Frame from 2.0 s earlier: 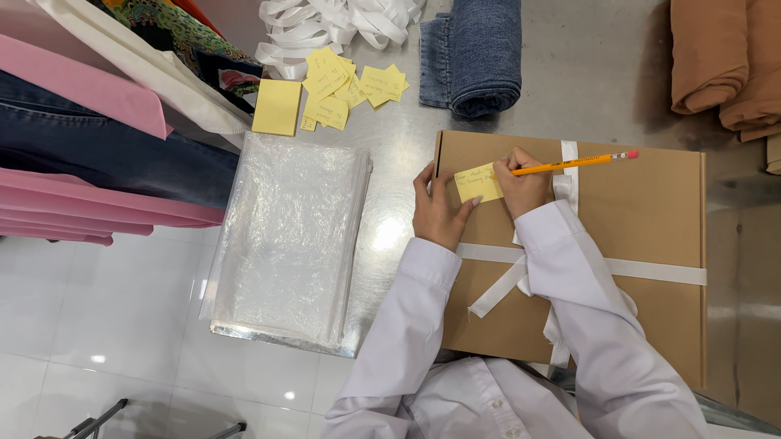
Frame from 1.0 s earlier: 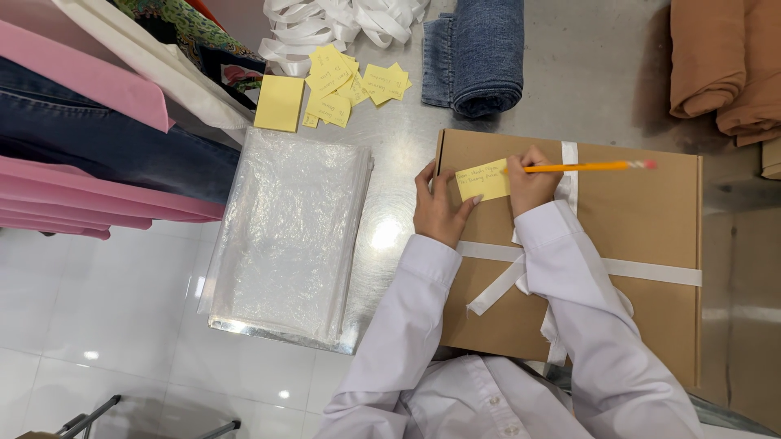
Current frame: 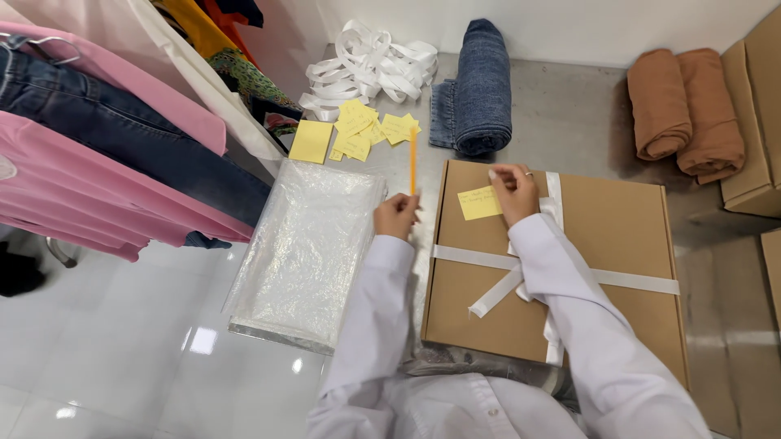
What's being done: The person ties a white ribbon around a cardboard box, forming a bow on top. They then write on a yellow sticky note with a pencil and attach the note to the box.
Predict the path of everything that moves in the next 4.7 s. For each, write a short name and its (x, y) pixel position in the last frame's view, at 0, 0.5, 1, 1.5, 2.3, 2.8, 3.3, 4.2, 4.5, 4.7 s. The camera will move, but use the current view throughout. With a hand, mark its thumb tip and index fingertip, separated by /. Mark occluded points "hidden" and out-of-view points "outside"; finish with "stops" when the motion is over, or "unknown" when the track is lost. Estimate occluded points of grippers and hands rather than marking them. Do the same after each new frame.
yellow sticky note with handwriting: (480, 202) (483, 205) (484, 199) (488, 193) (503, 231) (509, 244) (510, 249) (516, 254) (520, 257) (522, 258)
yellow sticky note pad: (480, 205) (483, 207) (484, 201) (487, 196) (505, 234) (511, 246) (512, 251) (519, 256) (525, 260) (527, 261)
left hand: (420, 197)/(420, 206) (408, 194)/(397, 202) (454, 191)/(449, 175) (486, 217)/(469, 179) (512, 259)/(505, 204) (517, 275)/(512, 215) (518, 281)/(513, 219) (525, 287)/(524, 227) (538, 288)/(533, 223) (542, 290)/(535, 225)
right hand: (488, 173)/(493, 167) (479, 230)/(483, 180) (484, 207)/(501, 168) (503, 198)/(514, 180) (535, 227)/(518, 223) (552, 245)/(523, 232) (552, 248)/(536, 231) (555, 232)/(507, 216) (547, 240)/(499, 219) (550, 240)/(493, 215)

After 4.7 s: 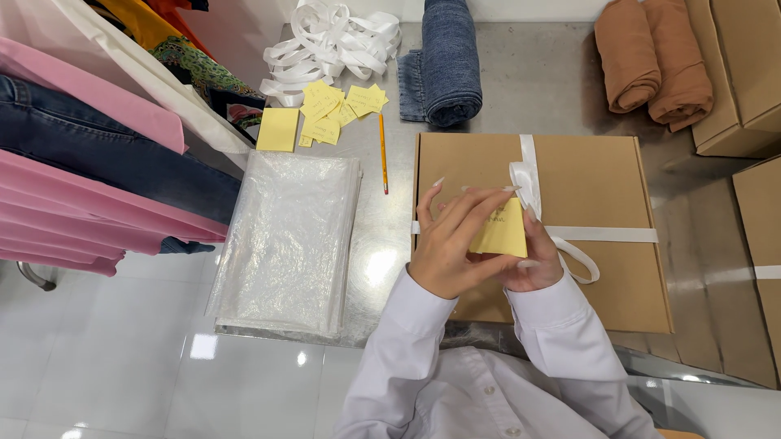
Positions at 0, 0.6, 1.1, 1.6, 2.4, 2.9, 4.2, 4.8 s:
yellow sticky note with handwriting: (502, 228) (498, 217) (470, 192) (445, 194) (302, 225) (260, 194) (526, 240) (597, 224)
yellow sticky note pad: (508, 230) (505, 219) (514, 194) (510, 189) (413, 146) (361, 139) (355, 148) (355, 148)
left hand: (523, 258)/(509, 193) (509, 235)/(496, 187) (463, 196)/(466, 194) (425, 191)/(429, 196) (283, 232)/(299, 235) (243, 193)/(258, 202) (525, 230)/(505, 207) (573, 213)/(575, 203)
right hand: (527, 206)/(468, 187) (548, 215)/(487, 184) (522, 198)/(506, 175) (532, 187)/(515, 179) (414, 147)/(421, 128) (361, 136)/(376, 135) (536, 240)/(537, 222) (612, 219)/(624, 218)

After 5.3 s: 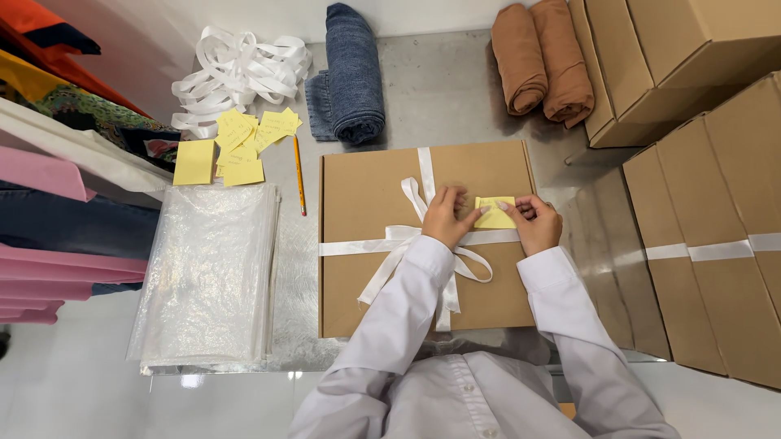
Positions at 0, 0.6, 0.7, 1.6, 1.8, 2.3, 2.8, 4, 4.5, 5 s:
left hand: (483, 211)/(467, 193) (474, 213)/(476, 203) (472, 214)/(473, 202) (488, 238)/(468, 220) (490, 235)/(467, 215) (473, 227)/(464, 220) (473, 230)/(463, 213) (463, 216)/(463, 205) (463, 223)/(466, 214) (480, 232)/(493, 223)
right hand: (501, 204)/(513, 205) (502, 202)/(511, 202) (502, 202)/(512, 202) (507, 206)/(516, 202) (509, 214)/(518, 208) (509, 217)/(516, 212) (508, 219)/(518, 215) (475, 236)/(497, 208) (477, 231)/(499, 202) (501, 236)/(491, 223)

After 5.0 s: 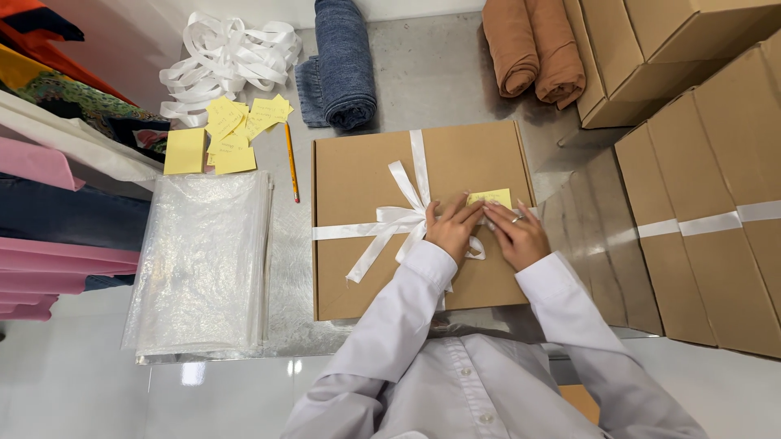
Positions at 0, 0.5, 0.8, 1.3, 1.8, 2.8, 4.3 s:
yellow sticky note with handwriting: (491, 199) (482, 207) (487, 204) (502, 200) (485, 199) (485, 199) (716, 218)
cardboard box with white ribbon bow: (423, 219) (423, 219) (423, 219) (423, 219) (423, 219) (423, 219) (571, 186)
left hand: (472, 221)/(484, 212) (471, 219)/(470, 200) (469, 218)/(470, 199) (467, 219)/(469, 199) (474, 221)/(474, 207) (473, 216)/(467, 198) (352, 162)/(373, 156)
right hand: (493, 225)/(483, 212) (485, 217)/(487, 191) (489, 229)/(493, 205) (473, 215)/(468, 192) (505, 198)/(531, 169) (507, 188)/(529, 172) (756, 318)/(739, 304)

